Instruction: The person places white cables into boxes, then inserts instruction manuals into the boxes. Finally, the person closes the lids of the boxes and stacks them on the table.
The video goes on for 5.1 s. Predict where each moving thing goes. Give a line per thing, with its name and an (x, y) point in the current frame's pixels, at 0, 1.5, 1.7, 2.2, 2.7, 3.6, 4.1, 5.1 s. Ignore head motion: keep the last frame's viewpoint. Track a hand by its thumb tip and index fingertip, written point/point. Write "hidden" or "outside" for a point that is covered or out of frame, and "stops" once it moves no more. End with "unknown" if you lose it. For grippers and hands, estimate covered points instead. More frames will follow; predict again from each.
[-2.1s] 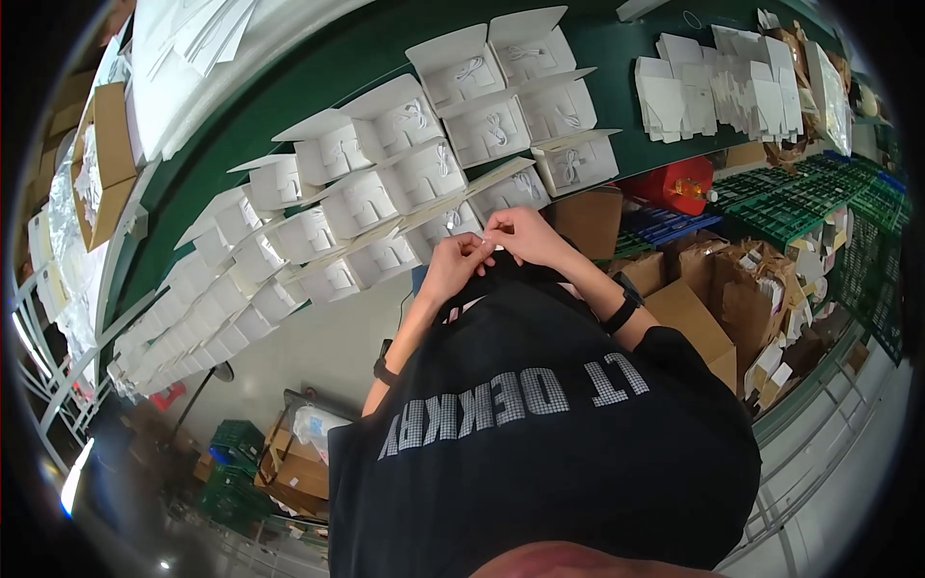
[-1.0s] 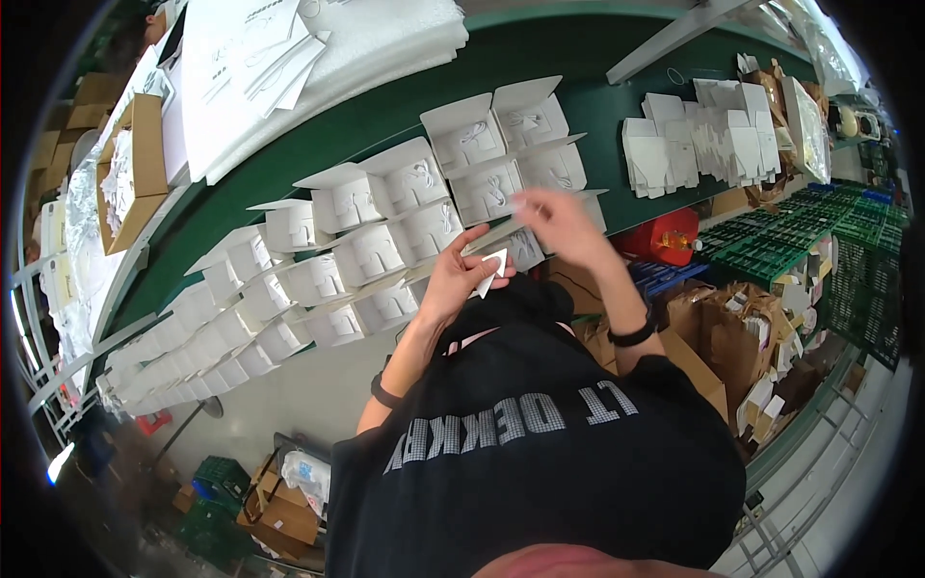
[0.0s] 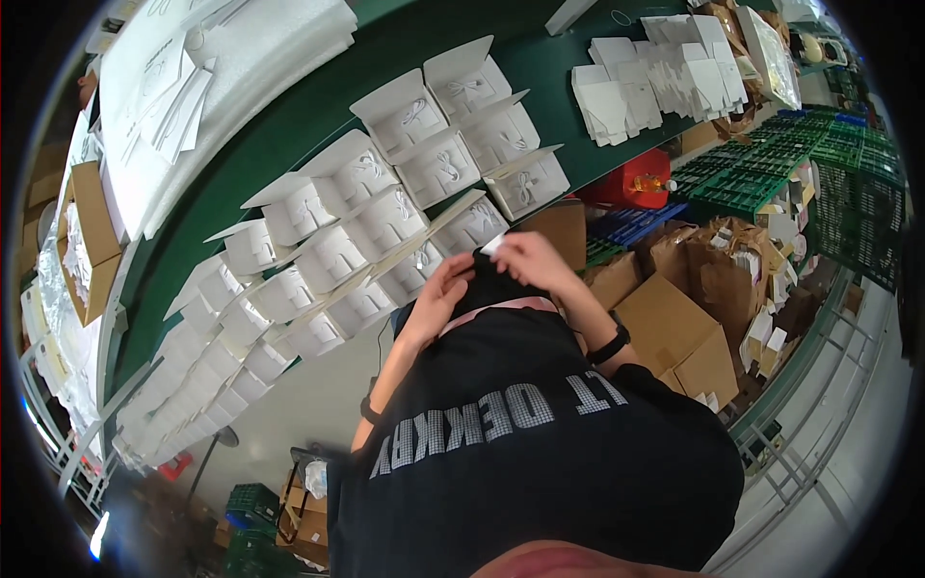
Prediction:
stack of white instruction manuals: (171, 98) (178, 94) (192, 109) (154, 124) (394, 291) (279, 352) (273, 356) (300, 375)
white instruction manual: hidden hidden hidden hidden hidden (333, 304) (263, 243) (263, 243)
left hand: (462, 282)/(467, 254) (254, 121)/(173, 46) (220, 125)/(180, 60) (168, 131)/(162, 82) (382, 316)/(387, 267) (272, 356)/(283, 329) (267, 367)/(267, 348) (301, 379)/(300, 365)
right hand: (498, 252)/(500, 263) (526, 227)/(526, 206) (520, 224)/(518, 201) (511, 219)/(506, 193) (410, 302)/(394, 283) (284, 329)/(293, 317) (276, 338)/(276, 314) (330, 364)/(335, 347)

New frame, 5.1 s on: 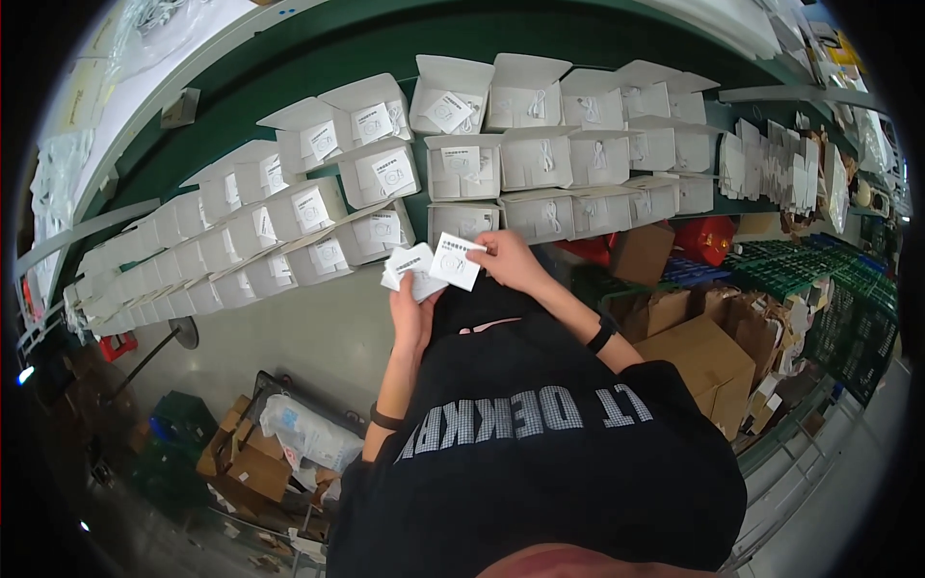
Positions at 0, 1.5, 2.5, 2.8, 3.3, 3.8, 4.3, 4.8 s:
stack of white instruction manuals: (410, 270) (474, 224) (526, 241) (558, 221) (560, 195) (559, 172) (590, 166) (608, 175)
white instruction manual: (457, 262) hidden (460, 231) stops
white instruction manual: hidden hidden (596, 220) (615, 208) (615, 208) (615, 208) (615, 208) hidden
white instruction manual: hidden hidden hidden hidden (557, 199) (570, 156) (581, 115) (581, 115)
left hand: (418, 273)/(416, 258) (478, 229)/(476, 213) (527, 244)/(534, 238) (565, 227)/(564, 216) (569, 199)/(562, 184) (567, 174)/(556, 161) (594, 167)/(583, 152) (616, 178)/(609, 163)
right hand: (468, 267)/(473, 253) (531, 208)/(549, 196) (595, 237)/(605, 232) (578, 237)/(583, 224) (596, 191)/(601, 184) (618, 148)/(625, 140) (670, 131)/(678, 130) (665, 166)/(674, 172)

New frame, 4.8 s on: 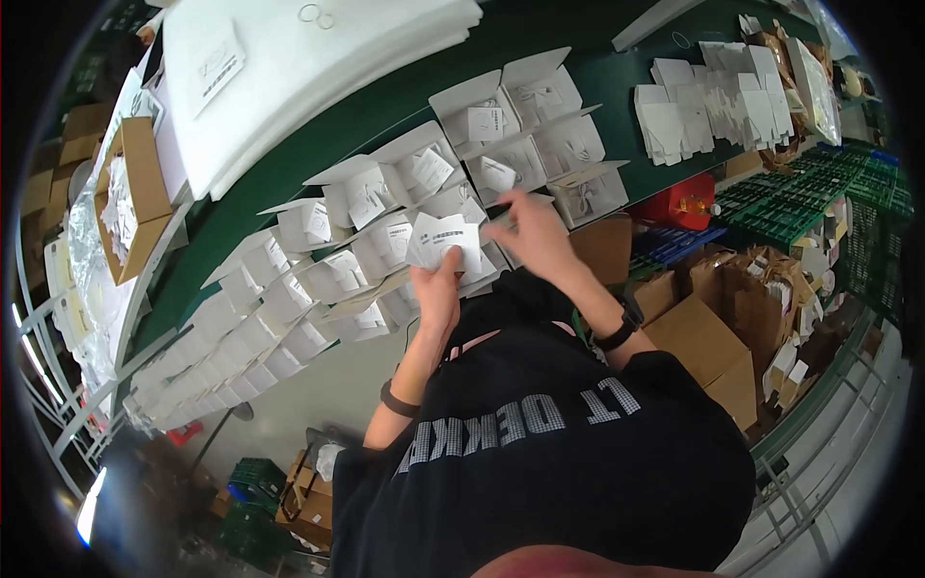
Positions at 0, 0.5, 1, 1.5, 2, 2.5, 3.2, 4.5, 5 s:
stack of white instruction manuals: (444, 243) (464, 237) (500, 236) (485, 227) (476, 229) (487, 229) (472, 217) hidden hidden
white instruction manual: hidden (548, 235) (566, 232) (566, 232) (534, 235) hidden hidden (525, 221) (525, 221)
white instruction manual: hidden hidden hidden (598, 211) (583, 192) stops
white instruction manual: hidden hidden hidden hidden hidden (501, 233) (562, 140) stops
white instruction manual: hidden hidden hidden hidden hidden hidden (511, 189) (519, 99) (525, 95)
left hand: (450, 244)/(446, 227) (472, 240)/(462, 226) (503, 237)/(498, 222) (487, 228)/(488, 215) (476, 232)/(474, 220) (494, 231)/(494, 218) (481, 212)/(479, 196) (574, 307)/(574, 281) (601, 228)/(599, 217)
right hand: (506, 203)/(526, 201) (552, 239)/(560, 236) (576, 229)/(574, 227) (610, 221)/(615, 216) (539, 245)/(543, 243) (529, 229)/(531, 227) (539, 189)/(541, 190) unknown

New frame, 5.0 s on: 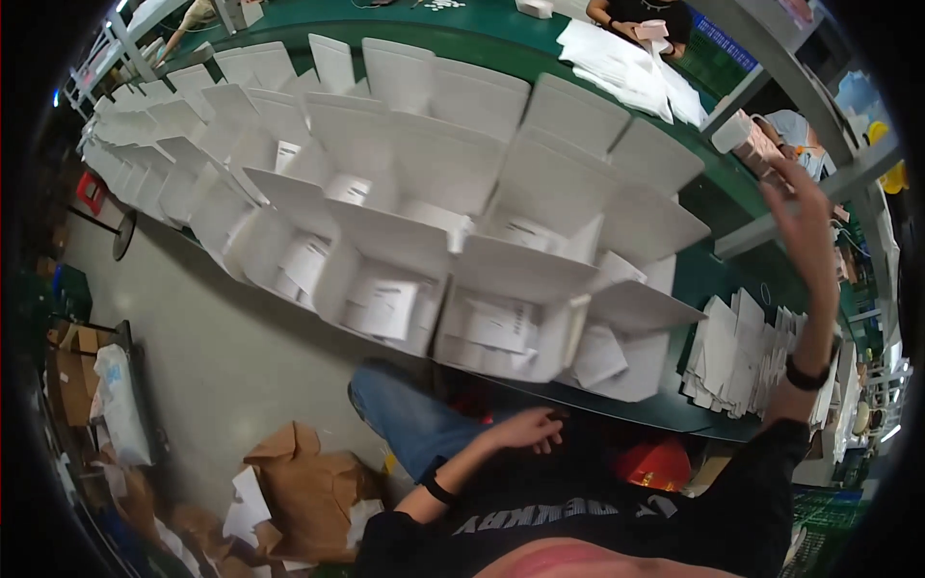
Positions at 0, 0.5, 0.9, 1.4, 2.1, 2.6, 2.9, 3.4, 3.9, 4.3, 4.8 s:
pair of open white boxes: (607, 149) (607, 149) (611, 157) (626, 125) (617, 94) stops
pair of open white boxes: (596, 231) (596, 231) (596, 231) (596, 231) (604, 235) (664, 211) (675, 157) (621, 114) (716, 125) stops
pair of open white boxes: (564, 329) (564, 329) (564, 329) (564, 329) (564, 329) (573, 338) (585, 334) (587, 337) (622, 301) (666, 271) (662, 156)
white instruction manual: (523, 234) (523, 234) (523, 234) (523, 234) (525, 240) (612, 197) hidden hidden hidden hidden hidden
white instruction manual: (497, 324) (497, 324) (497, 324) (497, 324) (497, 324) (516, 323) (533, 315) (534, 312) (577, 270) (636, 236) hidden
white instruction manual: (598, 355) (598, 355) (598, 355) (598, 355) (598, 355) (594, 365) (604, 365) (607, 365) (618, 345) (644, 320) hidden
white instruction manual: (619, 270) (619, 270) (619, 270) (619, 270) (620, 277) (661, 258) hidden hidden hidden hidden hidden
white instruction manual: (631, 174) (631, 189) (631, 199) hidden hidden hidden hidden hidden hidden hidden hidden
left hand: (560, 432)/(565, 422) (533, 412)/(534, 407) (511, 401)/(515, 407) (499, 401)/(504, 404) (525, 401)/(508, 383) (551, 374)/(562, 345) (557, 370)/(572, 342) (559, 363)/(572, 337) (585, 318)/(596, 305) (599, 298)/(607, 274) (556, 307)/(564, 290)
right hand: (773, 188)/(776, 160) (628, 128)/(639, 102) (597, 112)/(604, 105) (650, 75)/(650, 73) (615, 198)/(631, 182) (691, 164)/(698, 161) (696, 121)/(701, 119) (649, 72)/(650, 85) (693, 295)/(678, 259) (701, 248)/(700, 245) (696, 122)/(701, 129)

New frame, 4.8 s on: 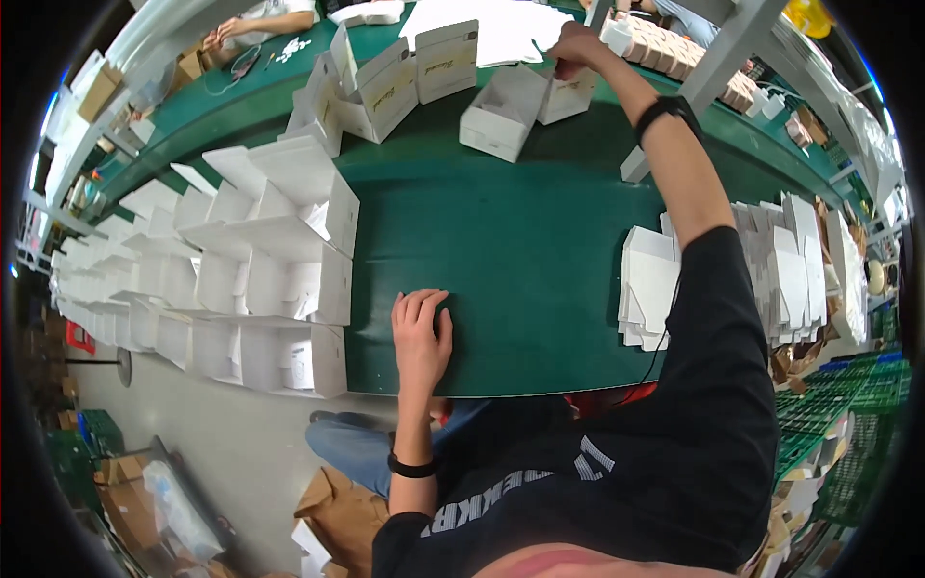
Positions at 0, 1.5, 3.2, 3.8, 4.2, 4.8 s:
pair of open white boxes: (528, 104) (339, 87) stops
pair of open white boxes: (285, 185) (290, 158) (507, 83) (462, 76) stops
pair of open white boxes: (257, 275) (257, 275) (257, 275) (255, 270) (407, 251) (552, 98)
pair of open white boxes: (249, 354) (267, 344) (252, 338) (278, 346) (327, 344) (420, 296)
white instruction manual: (298, 364) (310, 361) (299, 354) (320, 367) (365, 381) hidden
left hand: (445, 311)/(445, 294) (267, 356)/(241, 340) (431, 351)/(436, 341) (275, 352)/(260, 334) (316, 352)/(316, 329) (409, 304)/(417, 286)
right hand: (548, 52)/(559, 56) (271, 138)/(283, 127) (476, 5)/outside (242, 214)/(244, 209) (396, 176)/(418, 166) (590, 51)/(595, 60)

